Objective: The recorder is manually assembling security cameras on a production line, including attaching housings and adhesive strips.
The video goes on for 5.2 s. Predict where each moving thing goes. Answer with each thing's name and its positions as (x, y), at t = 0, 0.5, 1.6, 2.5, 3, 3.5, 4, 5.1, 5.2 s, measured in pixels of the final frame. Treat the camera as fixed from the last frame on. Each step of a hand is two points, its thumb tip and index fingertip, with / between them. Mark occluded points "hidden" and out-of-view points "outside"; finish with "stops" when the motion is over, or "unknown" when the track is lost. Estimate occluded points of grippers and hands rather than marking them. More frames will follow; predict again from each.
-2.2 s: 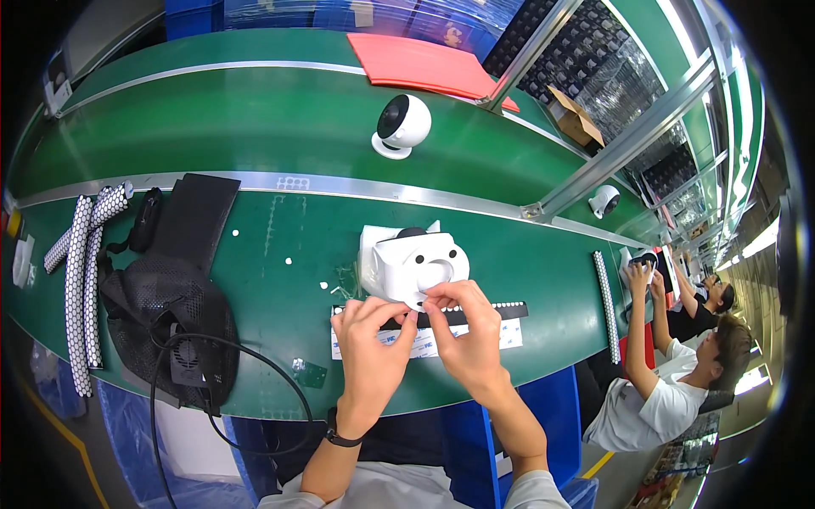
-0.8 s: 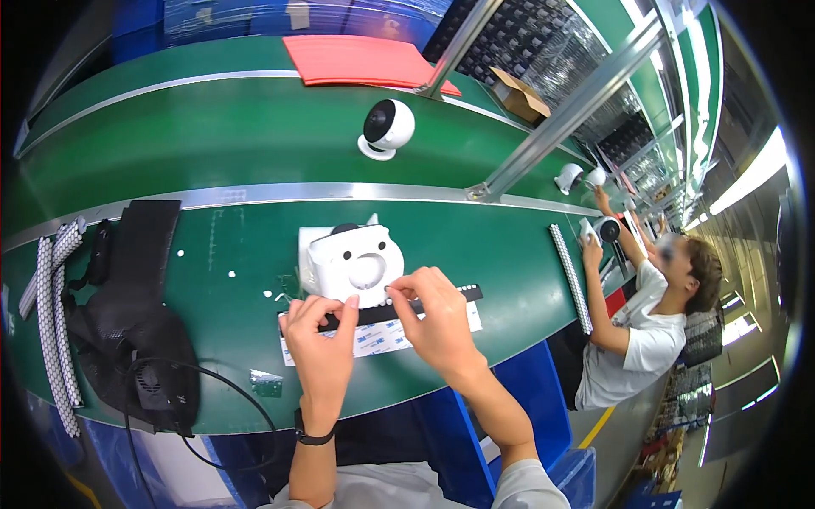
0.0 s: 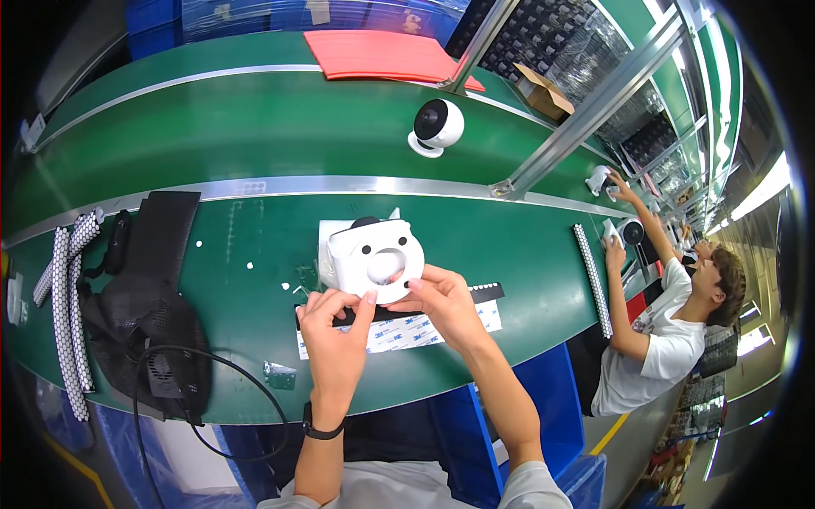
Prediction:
white security camera with black face: (374, 257) (376, 256) (378, 258) (377, 259) (376, 258) (378, 259) (395, 261) (395, 124) (390, 112)
left hand: (373, 297)/(362, 310) (378, 295)/(365, 310) (379, 298)/(364, 311) (380, 298)/(368, 313) (380, 298)/(368, 312) (374, 298)/(361, 312) (343, 291)/(365, 278) (369, 319)/(334, 284) (364, 318)/(334, 292)
right hand: (406, 276)/(389, 272) (414, 290)/(419, 284) (420, 290)/(421, 287) (418, 290)/(420, 287) (418, 283)/(421, 275) (402, 283)/(398, 272) (416, 319)/(416, 308) (392, 155)/(405, 84) (388, 136)/(396, 77)

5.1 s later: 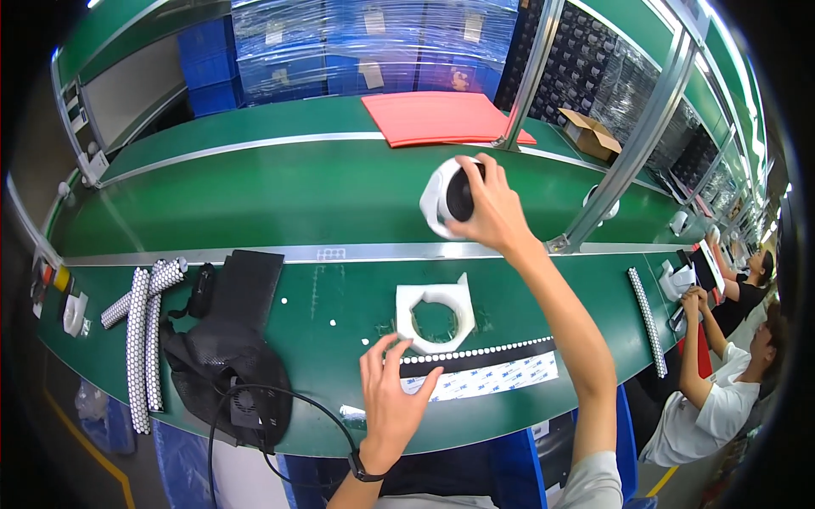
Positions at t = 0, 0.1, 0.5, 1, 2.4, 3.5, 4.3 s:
white security camera with black face: (455, 197) (452, 183) (462, 193) (650, 188) stops
black adhesive pad strip with white 3M backing: (469, 372) (469, 372) (470, 370) (481, 379) (491, 381) (502, 366) (458, 281)
left hand: (436, 370)/(407, 341) (433, 370)/(407, 348) (429, 378)/(411, 358) (434, 378)/(424, 379) (467, 390)/(461, 387) (451, 375)/(454, 362) (446, 250)/(436, 244)
right hand: (454, 225)/(459, 160) (450, 205)/(451, 150) (462, 222)/(459, 173) (521, 362)/(524, 340) (476, 388)/(486, 378) (464, 371)/(476, 361) (454, 283)/(456, 264)

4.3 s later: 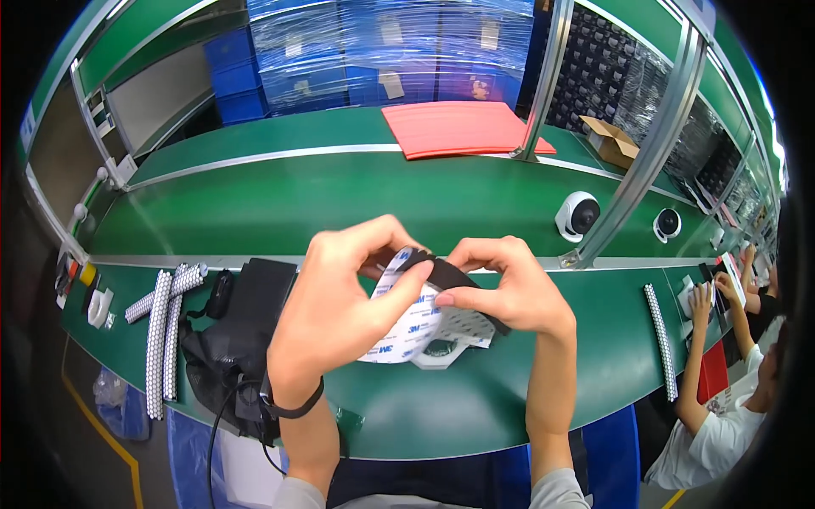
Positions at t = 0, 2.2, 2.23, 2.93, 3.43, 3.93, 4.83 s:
black adhesive pad strip with white 3M backing: (430, 303) (418, 315) (419, 315) (427, 308) (423, 310) (418, 308) (414, 315)
left hand: (421, 272)/(413, 266) (413, 297)/(414, 280) (413, 298)/(414, 280) (405, 288)/(399, 269) (391, 294)/(384, 273) (378, 291)/(367, 271) (380, 296)/(379, 279)
right hand: (434, 304)/(439, 284) (428, 300)/(434, 285) (429, 299)/(434, 285) (440, 296)/(442, 290) (434, 302)/(443, 293) (441, 310)/(461, 293) (436, 312)/(451, 299)

